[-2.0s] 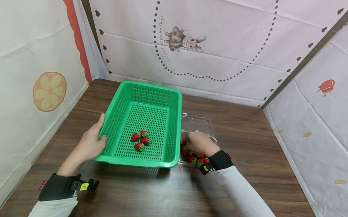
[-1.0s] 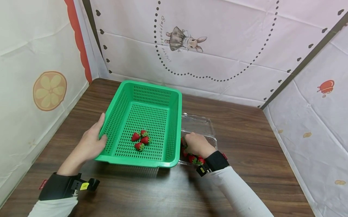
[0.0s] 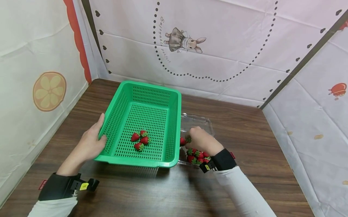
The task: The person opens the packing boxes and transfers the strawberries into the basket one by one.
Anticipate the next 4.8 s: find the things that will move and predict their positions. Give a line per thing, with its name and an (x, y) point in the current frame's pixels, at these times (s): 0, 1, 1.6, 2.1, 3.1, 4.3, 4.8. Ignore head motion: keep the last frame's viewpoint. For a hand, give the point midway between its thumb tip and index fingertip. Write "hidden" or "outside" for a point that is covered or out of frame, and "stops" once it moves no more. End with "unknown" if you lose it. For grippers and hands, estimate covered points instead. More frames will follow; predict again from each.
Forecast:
red strawberry: (188, 139) (185, 131) (181, 128) (170, 128) (158, 128) (147, 129) (144, 132)
right hand: (179, 146) (174, 135) (169, 133) (160, 132) (150, 131) (139, 131) (137, 133)

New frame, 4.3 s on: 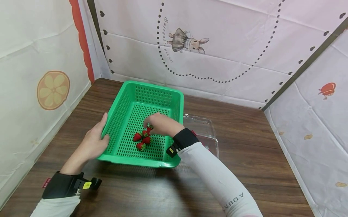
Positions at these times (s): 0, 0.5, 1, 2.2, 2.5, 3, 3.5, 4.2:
red strawberry: (149, 129) (146, 132) (144, 135) (141, 137) stops
right hand: (141, 131) (139, 133) (137, 136) (134, 136) (136, 134) (141, 136) (157, 135) (175, 131)

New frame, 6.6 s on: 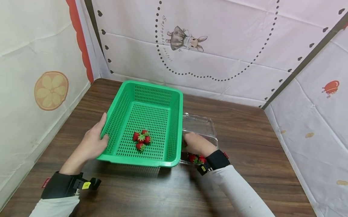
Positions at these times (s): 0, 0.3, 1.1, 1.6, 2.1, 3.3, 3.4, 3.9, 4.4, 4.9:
red strawberry: (184, 143) (185, 140) (187, 129) (185, 126) (174, 128) (153, 129) (153, 130) (151, 133) stops
right hand: (177, 148) (174, 144) (176, 130) (176, 128) (163, 130) (144, 131) (143, 132) (145, 131) (147, 133) (144, 129)

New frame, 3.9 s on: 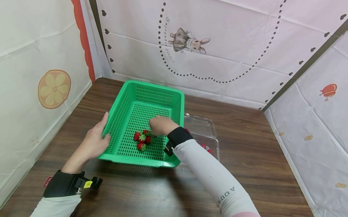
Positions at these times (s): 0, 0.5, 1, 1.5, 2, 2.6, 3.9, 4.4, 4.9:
right hand: (147, 131) (148, 133) (146, 129) (146, 126) (150, 127) (164, 126) (188, 141) (186, 143) (182, 145)

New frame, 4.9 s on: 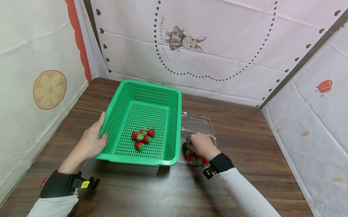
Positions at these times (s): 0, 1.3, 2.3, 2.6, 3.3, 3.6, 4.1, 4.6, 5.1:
red strawberry: (190, 142) (192, 129) (171, 117) (165, 117) (150, 118) (148, 118) (145, 123) (144, 127) (146, 127)
right hand: (180, 144) (182, 130) (161, 120) (154, 120) (143, 122) (142, 122) (138, 123) (137, 127) (136, 123)

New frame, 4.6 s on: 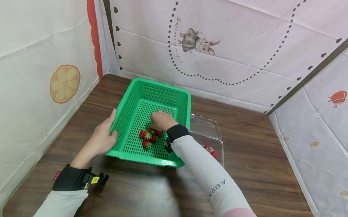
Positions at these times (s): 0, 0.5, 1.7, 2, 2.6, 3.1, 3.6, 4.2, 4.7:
red strawberry: (198, 155) (198, 155) (198, 155) (198, 155) (198, 155) (198, 153) (198, 150) (199, 142) (198, 130)
right hand: (146, 126) (145, 121) (178, 127) (186, 136) (190, 148) (190, 154) (191, 153) (190, 144) (189, 131)

